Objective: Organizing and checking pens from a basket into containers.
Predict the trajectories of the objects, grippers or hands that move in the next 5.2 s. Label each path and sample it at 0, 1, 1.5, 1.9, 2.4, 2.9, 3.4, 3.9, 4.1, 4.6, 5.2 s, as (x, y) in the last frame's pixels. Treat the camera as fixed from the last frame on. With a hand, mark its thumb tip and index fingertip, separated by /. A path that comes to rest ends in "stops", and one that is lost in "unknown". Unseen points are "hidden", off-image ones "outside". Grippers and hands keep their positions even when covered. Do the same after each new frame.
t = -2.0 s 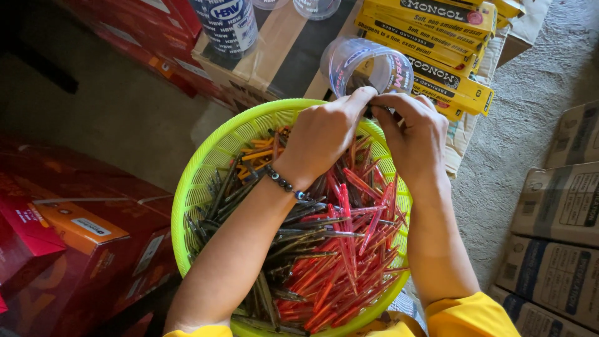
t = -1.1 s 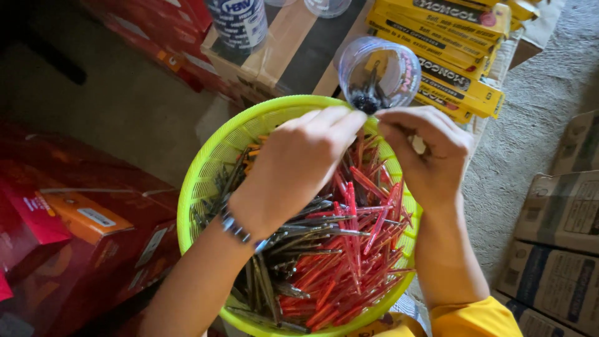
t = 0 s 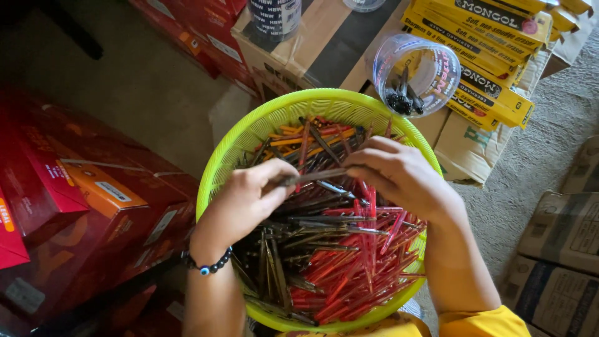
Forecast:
small bunch of black pens: (318, 176) (445, 97) (439, 93) (436, 96) (431, 98) hidden hidden hidden hidden hidden hidden
small bunch of black pens: hidden hidden hidden hidden hidden hidden (316, 181) (347, 138) (400, 119) (444, 90) (441, 93)
left hand: (290, 195)/(294, 180) (446, 105)/(452, 88) (431, 93)/(432, 86) (421, 96)/(428, 90) (419, 98)/(424, 93) (326, 188)/(326, 174) (302, 192)/(304, 189) (328, 151)/(334, 132) (386, 141)/(388, 115) (460, 96)/(466, 79) (445, 96)/(449, 82)
right hand: (352, 178)/(347, 167) (456, 101)/(464, 82) (447, 102)/(454, 86) (435, 106)/(444, 89) (435, 106)/(442, 91) (349, 179)/(347, 167) (331, 206)/(331, 193) (375, 145)/(378, 129) (417, 113)/(427, 101) (459, 98)/(465, 86) (455, 93)/(457, 86)

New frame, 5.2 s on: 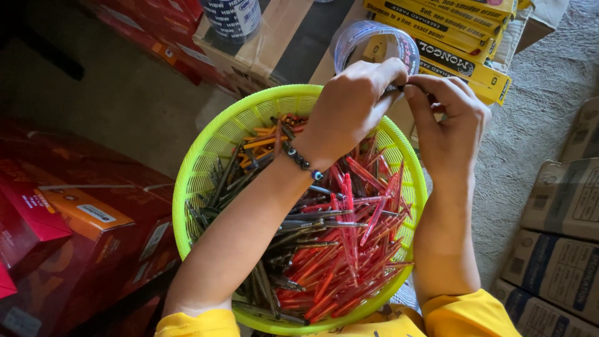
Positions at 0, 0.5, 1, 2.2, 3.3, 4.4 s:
small bunch of black pens: hidden hidden (291, 178) (395, 74) (363, 81) (367, 74)
left hand: (400, 90)/(401, 77) (376, 118)/(382, 99) (286, 186)/(283, 179) (381, 80)/(384, 64) (347, 87)/(356, 73) (361, 86)/(360, 65)
right hand: (412, 86)/(413, 79) (398, 101)/(400, 95) (299, 189)/(299, 177) (398, 77)/(412, 67) (367, 86)/(370, 76) (372, 83)/(375, 72)

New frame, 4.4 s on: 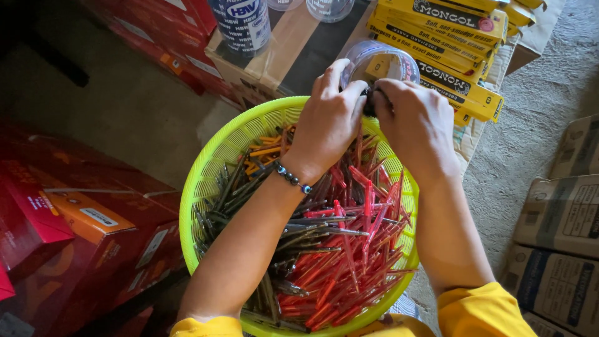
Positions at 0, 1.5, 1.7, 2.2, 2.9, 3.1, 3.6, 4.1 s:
small bunch of black pens: hidden hidden (275, 216) (297, 164) (378, 99) (382, 98) (395, 96) (389, 101)
left hand: (364, 101)/(363, 82) (272, 204)/(271, 201) (276, 205)/(274, 203) (273, 169)/(282, 161) (376, 110)/(376, 87) (389, 104)/(388, 88) (391, 99)/(392, 85) (382, 104)/(386, 96)
right hand: (374, 98)/(377, 89) (277, 261)/(265, 235) (287, 248)/(279, 232) (320, 174)/(312, 156) (388, 106)/(389, 87) (391, 108)/(394, 88) (394, 105)/(399, 89) (387, 105)/(388, 90)

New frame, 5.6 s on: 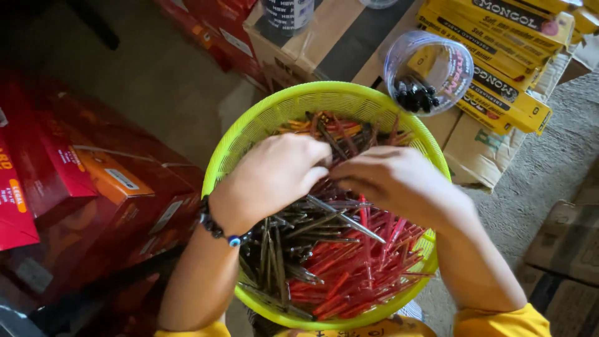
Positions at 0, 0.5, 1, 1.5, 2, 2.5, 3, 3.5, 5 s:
small bunch of black pens: hidden (355, 139) (495, 67) (463, 76) (456, 86) (449, 90) hidden hidden hidden
left hand: (326, 166)/(326, 161) (344, 140)/(350, 121) (484, 79)/(491, 56) (451, 79)/(465, 64) (445, 82)/(461, 74) (439, 87)/(444, 82) (445, 92)/(455, 79) (305, 204)/(310, 170) (266, 207)/(259, 193)
right hand: (343, 182)/(339, 168) (349, 162)/(352, 141) (495, 79)/(506, 56) (471, 85)/(475, 70) (459, 94)/(470, 85) (453, 98)/(461, 88) (464, 99)/(466, 88) (350, 184)/(343, 171) (352, 175)/(345, 159)

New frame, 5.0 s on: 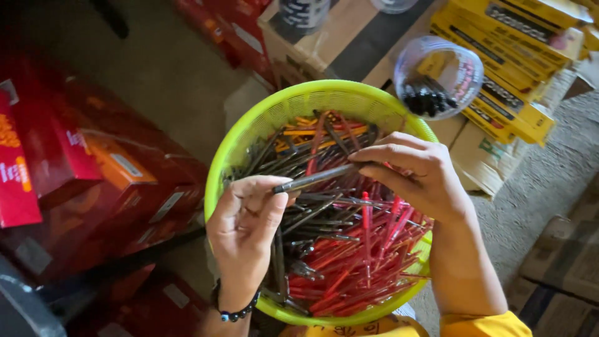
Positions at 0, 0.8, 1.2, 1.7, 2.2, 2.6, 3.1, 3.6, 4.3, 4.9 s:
small bunch of black pens: (318, 177) (438, 69) (426, 76) (419, 81) (417, 82) (417, 83) hidden hidden hidden hidden
small bunch of black pens: hidden hidden hidden hidden hidden hidden hidden hidden (308, 192) (306, 178)
left hand: (282, 196)/(276, 182) (430, 75)/(435, 57) (414, 85)/(424, 67) (411, 86)/(413, 71) (410, 86)/(415, 70) (410, 87)/(413, 73) (397, 144)/(393, 120) (285, 206)/(280, 193) (269, 208)/(275, 196) (278, 192)/(269, 180)
right hand: (367, 170)/(361, 154) (447, 77)/(449, 63) (437, 82)/(438, 68) (425, 84)/(426, 72) (424, 86)/(422, 73) (425, 87)/(422, 73) (415, 112)/(411, 99) (307, 219)/(296, 203) (335, 185)/(332, 172) (345, 177)/(345, 161)

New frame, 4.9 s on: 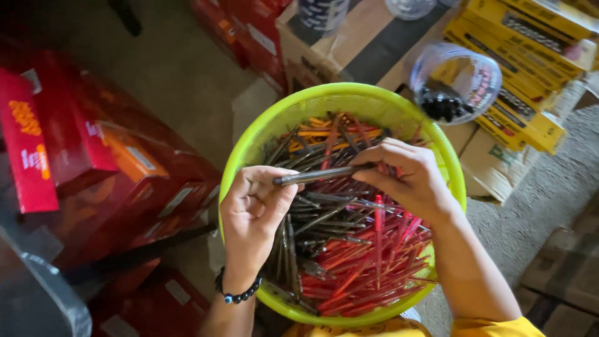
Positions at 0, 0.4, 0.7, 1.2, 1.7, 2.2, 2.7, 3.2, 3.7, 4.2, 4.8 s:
small bunch of black pens: (320, 175) (423, 120) (460, 91) (455, 86) (447, 90) hidden hidden hidden hidden hidden hidden
small bunch of black pens: hidden hidden hidden hidden hidden hidden hidden hidden (323, 199) (342, 186) (490, 91)
left hand: (292, 188)/(285, 175) (404, 135)/(400, 115) (462, 97)/(466, 80) (444, 93)/(448, 80) (426, 98)/(441, 83) (426, 95)/(440, 79) (438, 102)/(450, 78) (322, 208)/(319, 190) (288, 202)/(287, 192) (323, 202)/(320, 184) (480, 100)/(501, 75)
right hand: (358, 175)/(358, 159) (431, 116)/(440, 101) (468, 98)/(476, 82) (463, 94)/(466, 77) (455, 98)/(456, 83) (452, 96)/(452, 80) (458, 98)/(458, 87) (339, 224)/(323, 209) (358, 203)/(342, 186) (369, 186)/(358, 169) (485, 95)/(495, 83)

